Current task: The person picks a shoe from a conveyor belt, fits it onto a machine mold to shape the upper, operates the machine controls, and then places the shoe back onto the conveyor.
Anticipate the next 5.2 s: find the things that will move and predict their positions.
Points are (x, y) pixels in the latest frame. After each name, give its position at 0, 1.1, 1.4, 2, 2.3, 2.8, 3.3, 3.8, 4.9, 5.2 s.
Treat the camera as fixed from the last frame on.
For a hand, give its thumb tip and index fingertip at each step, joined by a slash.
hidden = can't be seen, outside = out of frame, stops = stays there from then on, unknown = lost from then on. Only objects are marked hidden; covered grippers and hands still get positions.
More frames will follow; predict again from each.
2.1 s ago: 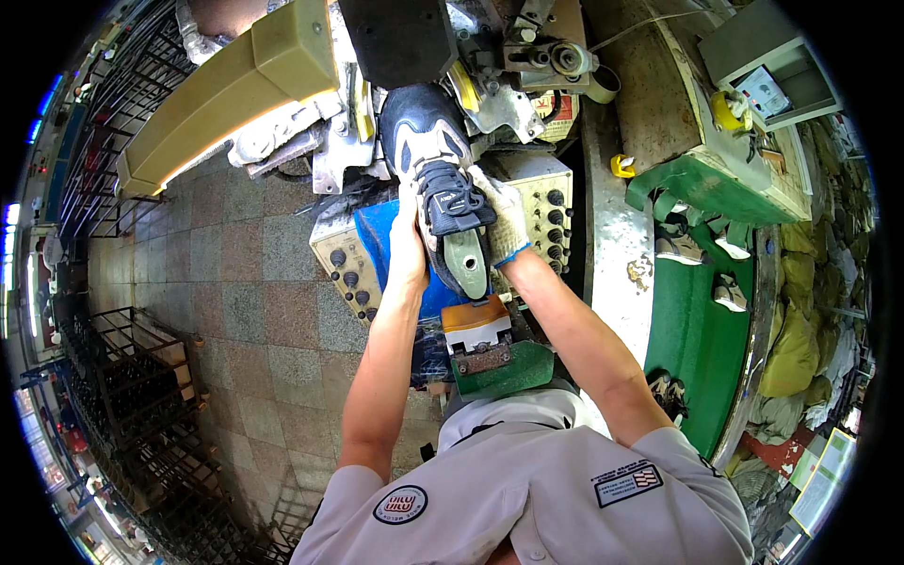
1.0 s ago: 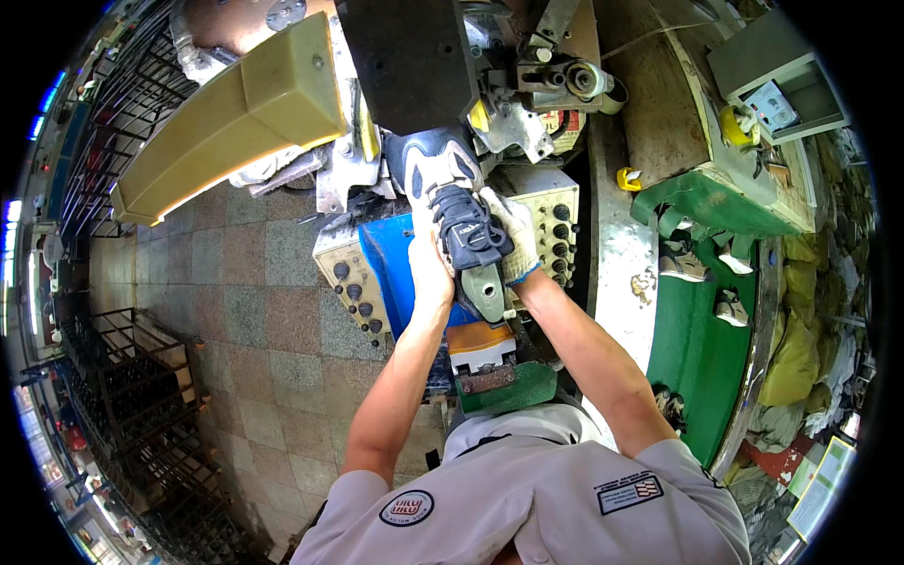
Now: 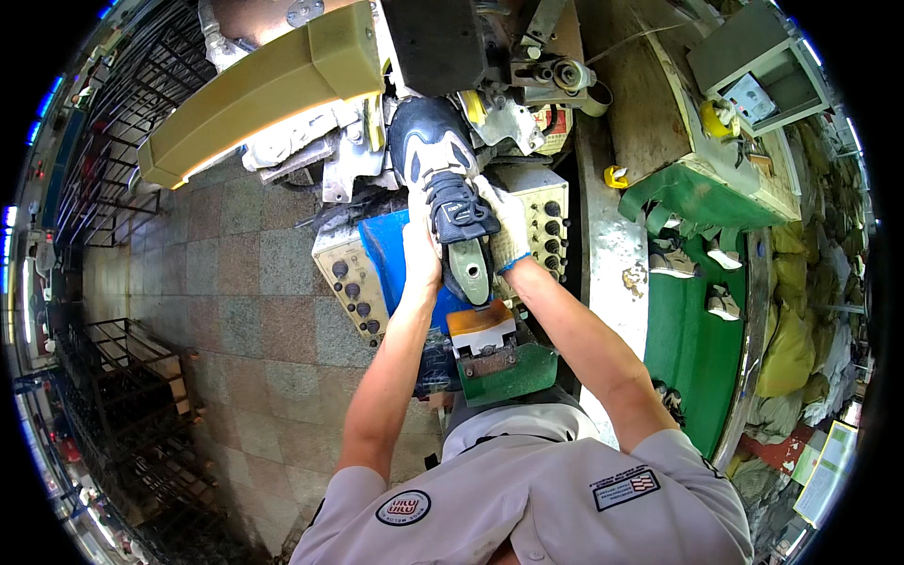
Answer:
tan and black sneaker on a green last: (444, 194) (440, 211) (440, 199) (451, 204) (447, 209) (444, 215) (451, 228) (447, 220) (436, 209) (424, 199)
left hand: (415, 202)/(443, 199) (404, 202)/(428, 199) (407, 200)/(435, 210) (422, 209)/(443, 199) (437, 216)/(429, 196) (410, 210)/(433, 216) (410, 239)/(404, 220) (466, 246)/(426, 208) (462, 247)/(426, 213) (456, 241)/(419, 207)
right hand: (478, 182)/(464, 183) (473, 188)/(451, 195) (477, 184)/(459, 190) (480, 182)/(468, 192) (477, 187)/(463, 194) (474, 191)/(458, 202) (513, 213)/(498, 209) (545, 292)/(547, 266) (519, 316)/(523, 288) (548, 296)/(545, 269)

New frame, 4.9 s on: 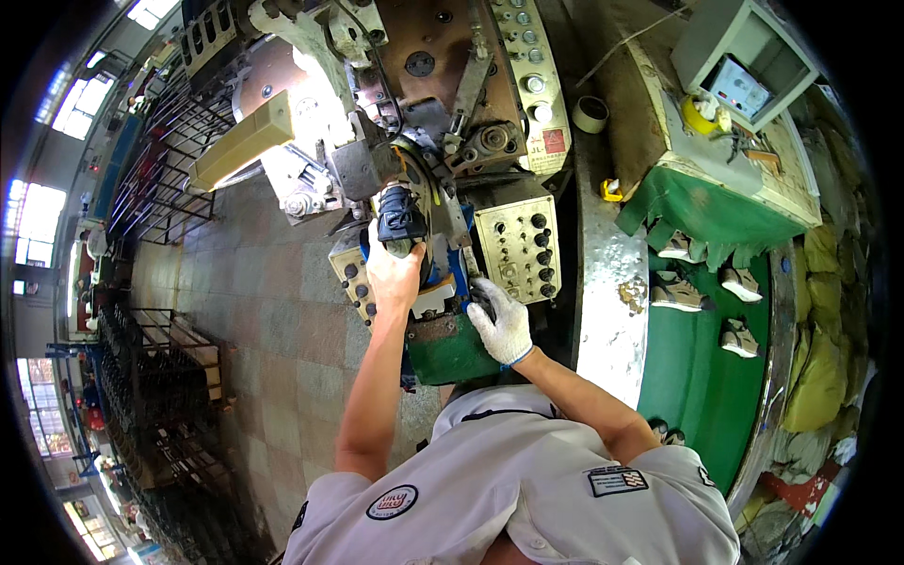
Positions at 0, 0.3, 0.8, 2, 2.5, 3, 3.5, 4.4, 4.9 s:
tan and black sneaker on a green last: (400, 216) (391, 210) (480, 309) (636, 373) (674, 397) (671, 411) stops
tan and black sneaker on a green last: (679, 295) (679, 295) (679, 295) (679, 295) (679, 295) (678, 308) (617, 284) (413, 213) (404, 208)
left hand: (418, 246)/(391, 219) (416, 242)/(390, 215) (438, 320)/(479, 309) (631, 311)/(620, 310) (455, 307)/(442, 300) (449, 305)/(440, 302) (526, 258)/(522, 246) (373, 205)/(369, 195) (383, 220)/(394, 214)
right hand: (472, 309)/(480, 285) (498, 291)/(505, 270) (542, 258)/(500, 231) (651, 352)/(652, 315) (669, 385)/(677, 387) (673, 298)/(673, 306) (635, 291)/(612, 277) (445, 201)/(438, 191) (431, 198)/(426, 193)

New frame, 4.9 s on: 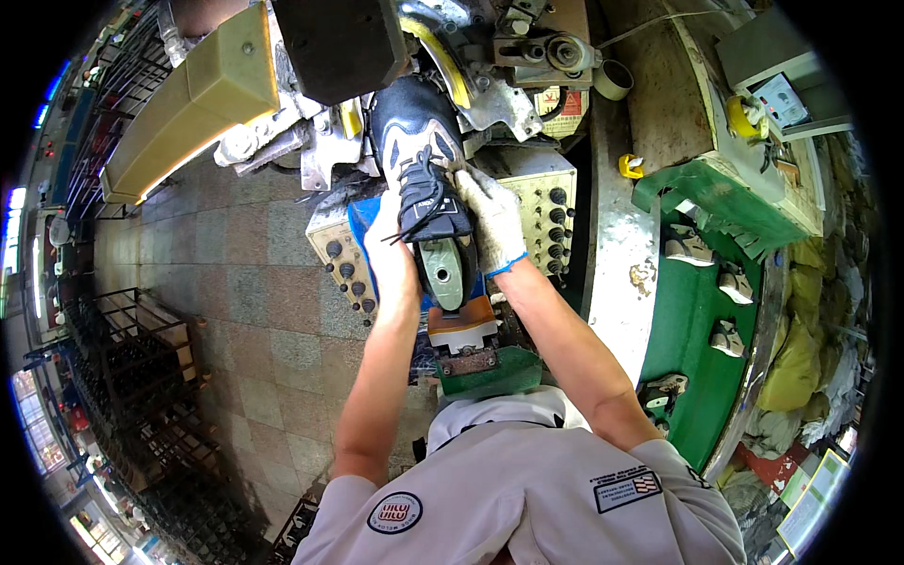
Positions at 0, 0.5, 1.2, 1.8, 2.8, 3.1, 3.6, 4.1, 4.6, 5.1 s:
tan and black sneaker on a green last: (425, 188) (427, 186) (426, 204) (433, 225) (422, 214) (422, 207) (425, 202) (523, 354) (616, 412) (620, 415)
left hand: (390, 198)/(403, 188) (407, 206)/(425, 190) (402, 204)/(425, 197) (438, 239)/(397, 204) (450, 248)/(400, 199) (453, 243)/(399, 200) (452, 236)/(397, 195) (456, 368)/(501, 331) (603, 385)/(607, 339) (657, 366)/(645, 366)
right hand: (461, 174)/(448, 163) (462, 172)/(452, 168) (462, 179)/(446, 185) (521, 224)/(514, 213) (505, 326)/(510, 297) (513, 322)/(519, 293) (541, 308)/(544, 278) (624, 304)/(553, 263) (648, 410)/(652, 328) (632, 415)/(652, 345)

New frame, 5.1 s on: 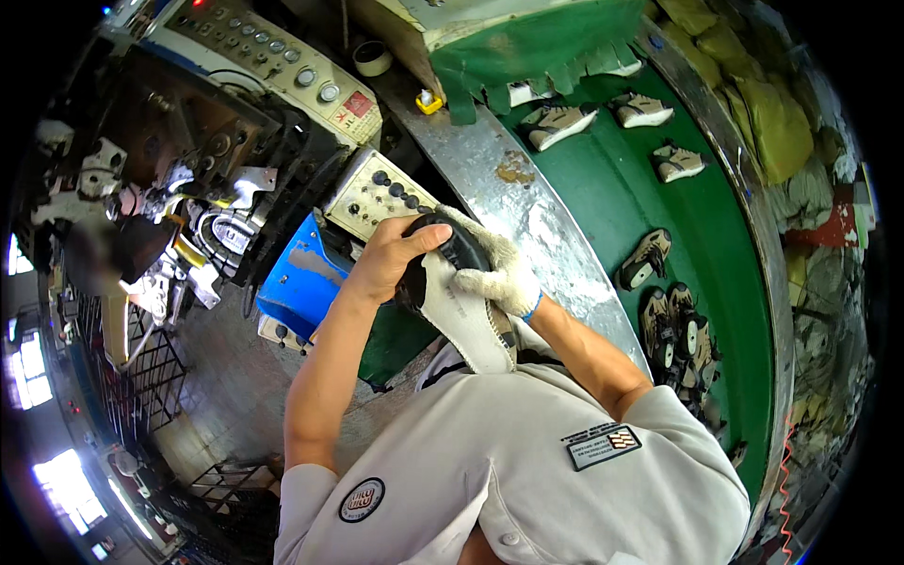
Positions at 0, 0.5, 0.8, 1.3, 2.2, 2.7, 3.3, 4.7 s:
tan and black sneaker on a green last: (459, 292) (508, 263) (566, 233) (677, 290) (677, 290) hidden hidden hidden
tan and black sneaker on a green last: (678, 162) (678, 162) (678, 162) (678, 162) (585, 162) (360, 215) (258, 256) (262, 254)
left hand: (441, 222)/(452, 232) (474, 195)/(478, 195) (528, 164)/(526, 179) (486, 246)/(480, 249) (483, 176)/(478, 173) (311, 210)/(319, 212) (241, 276)/(234, 271) (250, 273)/(268, 260)
right hand: (455, 282)/(445, 210) (489, 208)/(475, 182) (573, 180)/(559, 170) (671, 218)/(683, 234) (616, 172)/(585, 161) (375, 177)/(365, 176) (265, 229)/(267, 218) (274, 230)/(275, 238)

